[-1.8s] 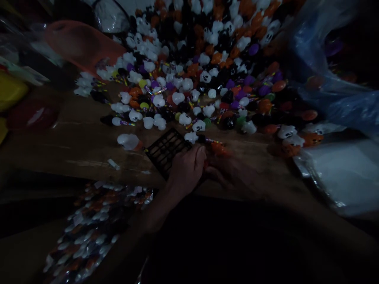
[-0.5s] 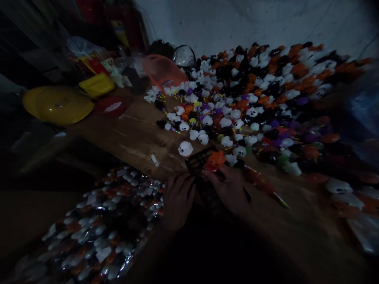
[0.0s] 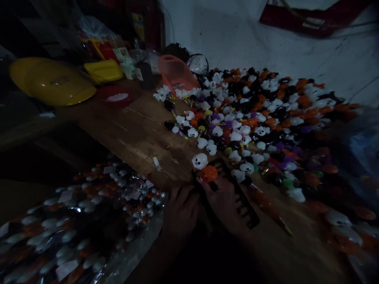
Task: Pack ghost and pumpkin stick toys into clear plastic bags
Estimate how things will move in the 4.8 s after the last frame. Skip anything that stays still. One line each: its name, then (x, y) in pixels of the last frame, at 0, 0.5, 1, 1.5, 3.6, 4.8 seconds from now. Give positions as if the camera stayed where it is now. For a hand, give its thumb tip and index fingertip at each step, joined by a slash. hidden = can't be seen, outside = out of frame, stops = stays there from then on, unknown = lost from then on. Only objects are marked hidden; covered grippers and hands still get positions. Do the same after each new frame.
orange pumpkin stick toy: (265, 204) (265, 204) (265, 204) (265, 204) (232, 170) (216, 160)
left hand: (194, 200)/(201, 194) (187, 199)/(197, 192) (193, 170)/(201, 158) (195, 194)/(196, 185) (219, 163)/(219, 156) (217, 161)/(214, 150)
right hand: (203, 179)/(202, 180) (204, 181)/(204, 183) (205, 184)/(203, 182) (205, 185)/(202, 184) (241, 186)/(236, 182) (215, 168)/(213, 164)

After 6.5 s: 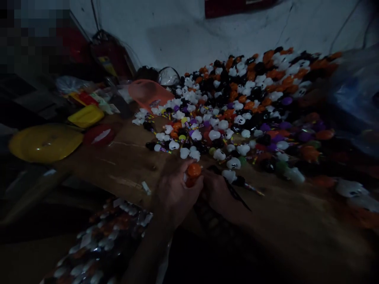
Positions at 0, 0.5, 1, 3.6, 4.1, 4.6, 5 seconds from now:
white ghost stick toy: (230, 176) (235, 176) hidden (207, 163) stops
black stick toy with white collar: (152, 147) (152, 147) (152, 147) (152, 147) (157, 137) (196, 251) (245, 194)
white ghost stick toy with purple collar: hidden hidden hidden hidden (244, 142) (266, 194) (270, 191)
left hand: (200, 175)/(197, 160) (203, 173)/(198, 161) (203, 167)/(200, 160) (162, 147)/(158, 155) (161, 146)/(160, 147) (188, 263)/(190, 251) (239, 224)/(234, 223)
right hand: (200, 184)/(197, 186) (242, 186)/(232, 178) unknown

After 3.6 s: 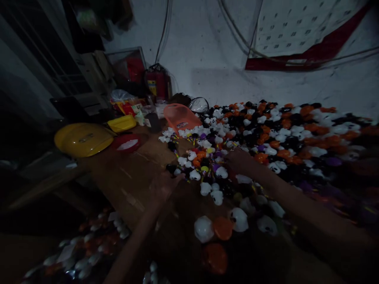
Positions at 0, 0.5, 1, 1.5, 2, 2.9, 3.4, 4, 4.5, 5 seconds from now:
black plastic grid rack: outside outside outside outside outside outside outside outside (248, 277) outside
black stick toy with white collar: (173, 170) (182, 163) outside outside (272, 223) (282, 218) (253, 216) (267, 212) stops
white ghost stick toy with purple collar: hidden (286, 203) outside outside outside outside outside outside outside (323, 279)
left hand: (182, 174)/(174, 180) (183, 174)/(182, 174) outside outside (251, 227)/(247, 203) (242, 226)/(244, 208) (247, 227)/(246, 204) (203, 280)/(201, 254) (204, 261)/(207, 258) (214, 262)/(207, 251)
right hand: (226, 161)/(224, 161) (328, 210)/(323, 216) outside outside (263, 242)/(258, 237) (262, 226)/(255, 220) (250, 231)/(246, 226) (257, 269)/(247, 255) outside/(230, 265) outside

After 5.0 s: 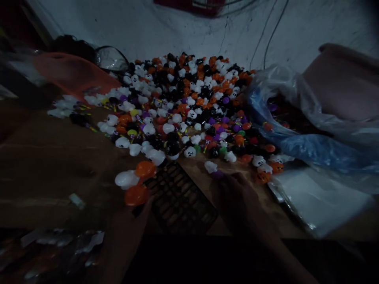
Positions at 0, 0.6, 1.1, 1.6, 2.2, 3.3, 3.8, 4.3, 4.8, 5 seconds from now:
black plastic grid rack: (181, 200) (178, 199) (184, 189) (191, 200) (191, 202) (193, 191) stops
white ghost stick toy with purple collar: (213, 169) (191, 189) (192, 184) (177, 169) (174, 178) (167, 177) stops
black stick toy with red collar: hidden hidden hidden hidden hidden hidden hidden (211, 133) (219, 119) (204, 139)
left hand: (149, 199)/(145, 197) (156, 200)/(155, 197) (161, 195)/(160, 192) (158, 194)/(158, 191) (161, 193)/(161, 189) (153, 205)/(149, 194) (164, 166)/(166, 148) unknown
right hand: (226, 187)/(221, 178) (195, 208)/(189, 202) (183, 198)/(183, 197) (171, 180)/(171, 180) (173, 184)/(168, 180) (167, 186)/(159, 180) (165, 180)/(149, 173) (206, 140)/(210, 143) (216, 133)/(214, 136) (204, 150)/(198, 151)

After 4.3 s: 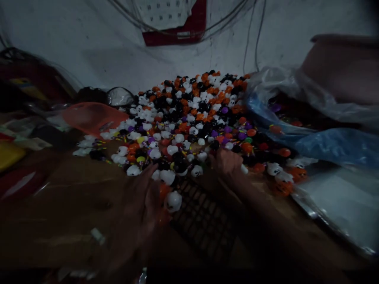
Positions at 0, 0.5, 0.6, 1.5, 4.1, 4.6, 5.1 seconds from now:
black stick toy with red collar: (214, 148) (219, 134) (206, 159) (192, 181) hidden hidden hidden
right hand: (210, 156)/(216, 157) (218, 149)/(218, 151) (208, 171)/(203, 170) (189, 196)/(186, 194) unknown

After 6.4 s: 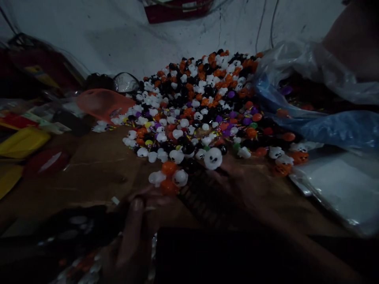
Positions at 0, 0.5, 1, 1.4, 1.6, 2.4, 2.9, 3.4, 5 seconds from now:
black plastic grid rack: (204, 201) (204, 201) (204, 201) (204, 201) (204, 201) (206, 189) (200, 188) (205, 188) (198, 192)
white ghost toy with yellow stick: (213, 159) (200, 155) (199, 157) (201, 157) (196, 152) stops
black ghost stick toy: (77, 229) (106, 246) (131, 261) (184, 215) (185, 205) (226, 166) (218, 176) (207, 195) hidden
right hand: (210, 174)/(205, 174) (203, 165)/(199, 161) (203, 168)/(198, 161) (206, 171)/(202, 163) (208, 210)/(201, 199) (224, 189)/(218, 191) (218, 194)/(214, 193) (229, 203)/(222, 199) unknown

